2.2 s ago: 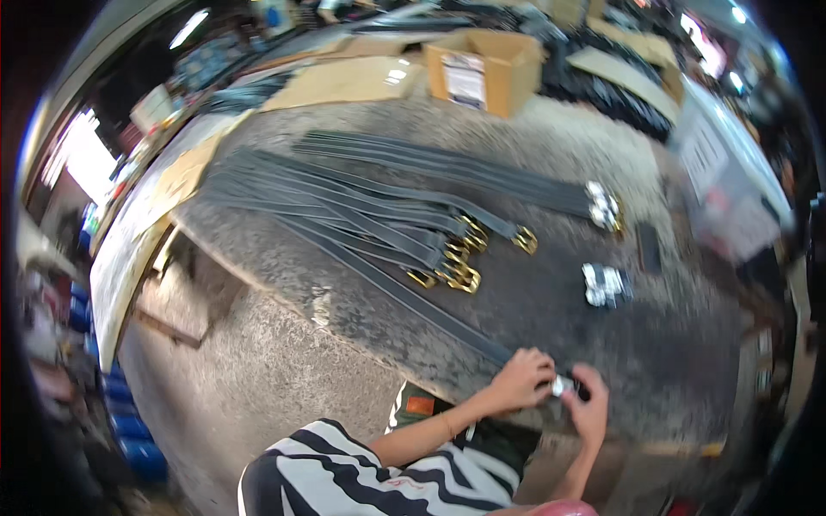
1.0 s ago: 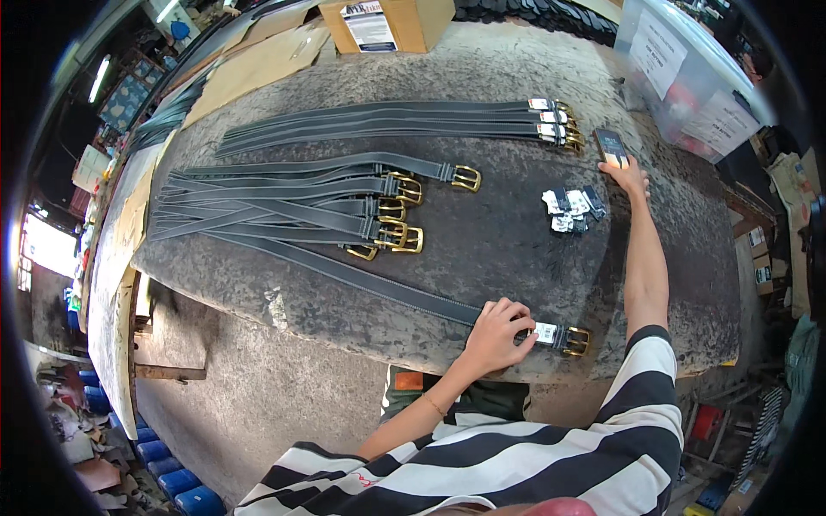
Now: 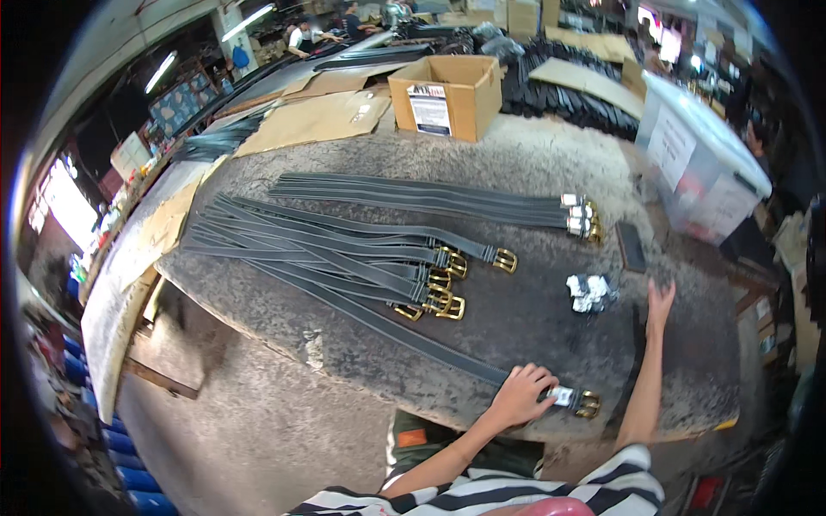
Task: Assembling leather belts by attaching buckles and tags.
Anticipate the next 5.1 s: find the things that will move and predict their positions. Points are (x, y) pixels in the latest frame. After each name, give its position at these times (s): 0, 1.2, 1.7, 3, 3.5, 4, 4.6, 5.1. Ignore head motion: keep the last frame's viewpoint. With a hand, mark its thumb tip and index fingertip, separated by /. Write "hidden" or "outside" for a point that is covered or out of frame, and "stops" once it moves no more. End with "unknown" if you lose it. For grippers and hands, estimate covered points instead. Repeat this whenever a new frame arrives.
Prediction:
dark leather belt with gold buckle and white tag: (381, 325) (368, 314) stops
right hand: (658, 282)/(676, 280) (562, 405)/(566, 392) stops

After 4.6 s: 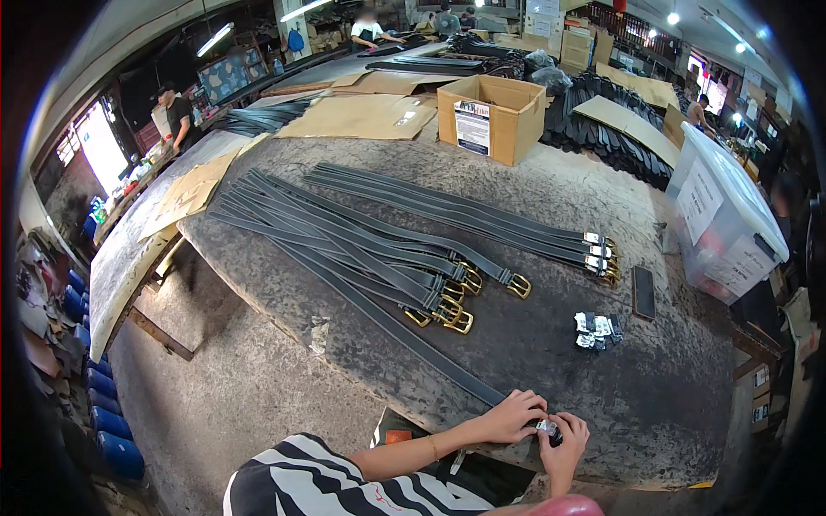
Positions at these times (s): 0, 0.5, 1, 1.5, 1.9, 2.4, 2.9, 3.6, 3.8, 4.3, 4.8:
dark leather belt with gold buckle and white tag: (374, 312) (377, 312) (375, 313) (370, 313) (389, 328) (391, 326) (399, 332) (380, 314) stops

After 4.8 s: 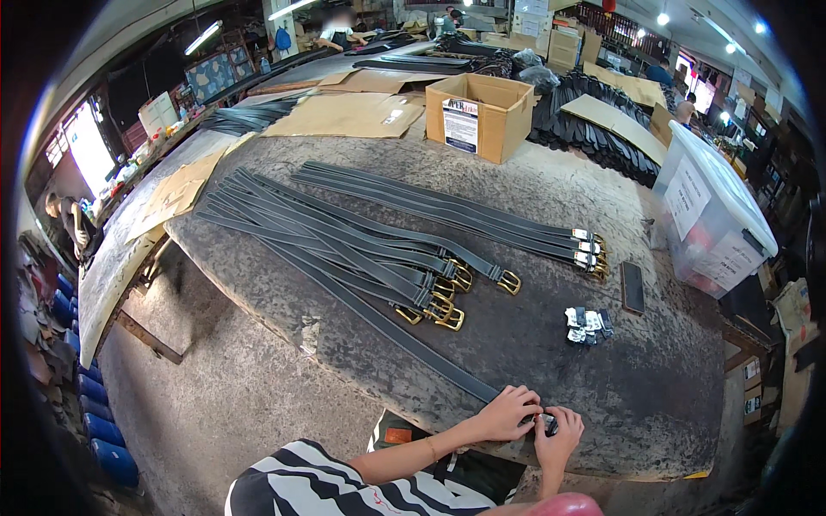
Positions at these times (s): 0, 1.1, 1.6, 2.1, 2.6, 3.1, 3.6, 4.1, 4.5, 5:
dark leather belt with gold buckle and white tag: (369, 315) (369, 311) (369, 314) (394, 328) (407, 341) (406, 338) (406, 339) (409, 338) (384, 325) (392, 328)
left hand: (531, 424)/(539, 411) (533, 422)/(539, 410) (536, 429)/(542, 415) (535, 426)/(541, 408) (529, 428)/(538, 407) (529, 426)/(537, 412) (530, 425)/(536, 413) (534, 424)/(540, 412) (532, 423)/(539, 411) outside
right hand: (539, 419)/(550, 411) (546, 420)/(554, 410) (547, 424)/(554, 414) (584, 430)/(596, 416) (555, 438)/(572, 413) (549, 439)/(560, 420) (551, 439)/(561, 422) (555, 437)/(565, 417) (548, 440)/(568, 415) (552, 431)/(570, 412)

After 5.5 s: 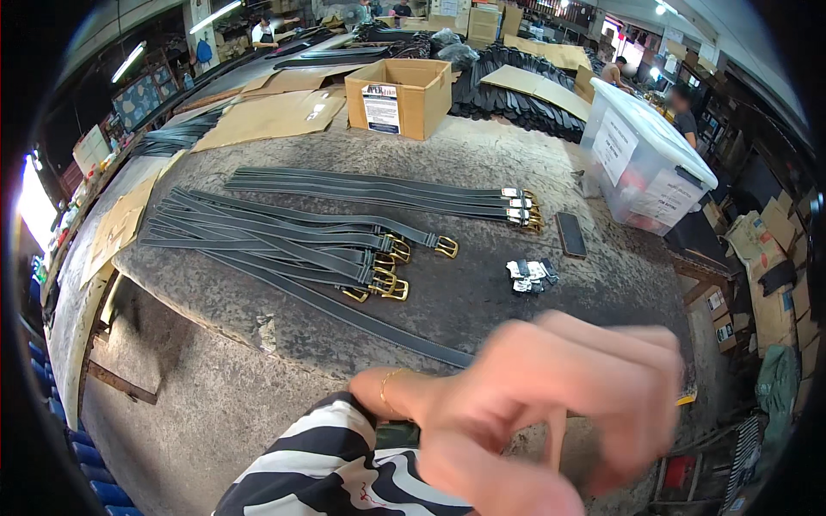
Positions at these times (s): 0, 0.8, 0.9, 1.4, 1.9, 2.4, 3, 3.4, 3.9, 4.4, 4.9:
dark leather belt with gold buckle and white tag: (338, 310) (355, 320) (361, 321) (389, 332) (397, 338) (404, 342) (409, 342) stops
left hand: outside/(585, 477) (508, 360)/(504, 346) (502, 377)/(503, 353) (493, 381)/(499, 364) (487, 372)/(493, 354) stops
right hand: (527, 381)/(536, 361) (511, 381)/(527, 361) (512, 381)/(527, 362) (505, 385)/(524, 364) (503, 367)/(529, 352) stops

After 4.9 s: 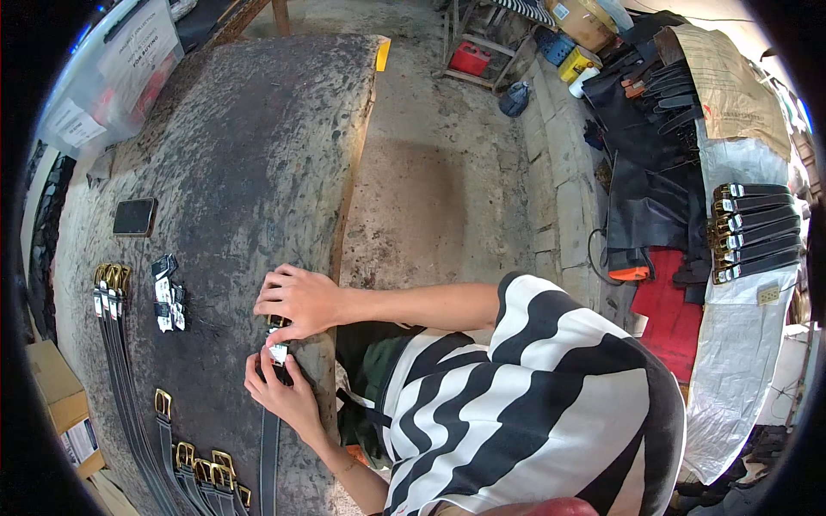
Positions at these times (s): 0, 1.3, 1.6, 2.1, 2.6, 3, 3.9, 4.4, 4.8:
dark leather belt with gold buckle and white tag: (268, 467) (265, 459) (262, 455) (265, 475) (269, 481) (267, 488) outside outside (136, 445)
right hand: (274, 349)/(262, 311) (275, 340)/(264, 307) (279, 331)/(267, 297) (282, 324)/(267, 294) (310, 317)/(273, 305) (304, 311)/(272, 299) (201, 271)/(183, 291) (88, 250)/(80, 266) (115, 243)/(106, 251)

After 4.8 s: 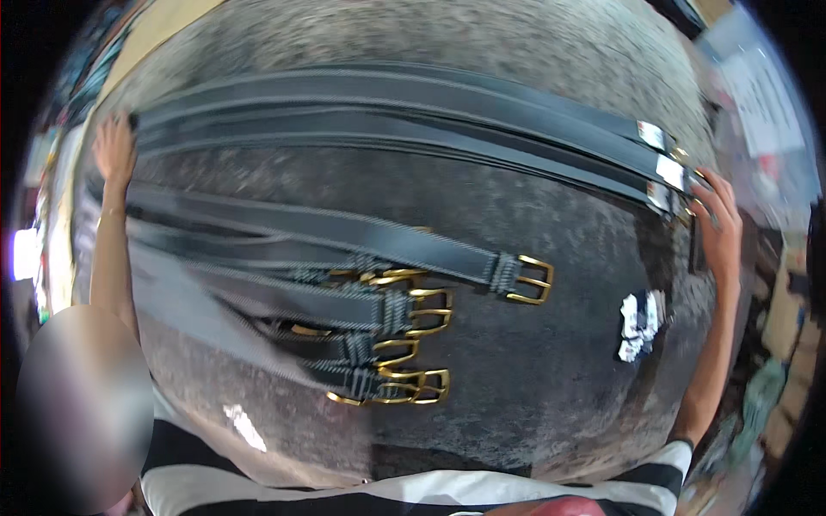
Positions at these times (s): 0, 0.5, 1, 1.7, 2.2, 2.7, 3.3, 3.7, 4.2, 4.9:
dark leather belt with gold buckle and white tag: (387, 89) (440, 111) (376, 100) (387, 94) (369, 93) (346, 86) (362, 88) (367, 89) (352, 88) (360, 86)
left hand: (118, 135)/(120, 107) (142, 124)/(141, 110) (402, 103)/(401, 78) (416, 68)/(413, 60) (406, 72)/(404, 64) (322, 67)/(314, 62) (336, 67)/(332, 62) (240, 122)/(251, 69) (226, 150)/(252, 86) (237, 127)/(276, 51)
right hand: (697, 204)/(695, 186) (682, 193)/(681, 168) (541, 328)/(565, 291) (521, 277)/(513, 266) (516, 276)/(506, 264) (521, 273)/(510, 263) (528, 268)/(516, 262) (532, 267)/(520, 262) (532, 268)/(519, 266) (529, 271)/(516, 268)

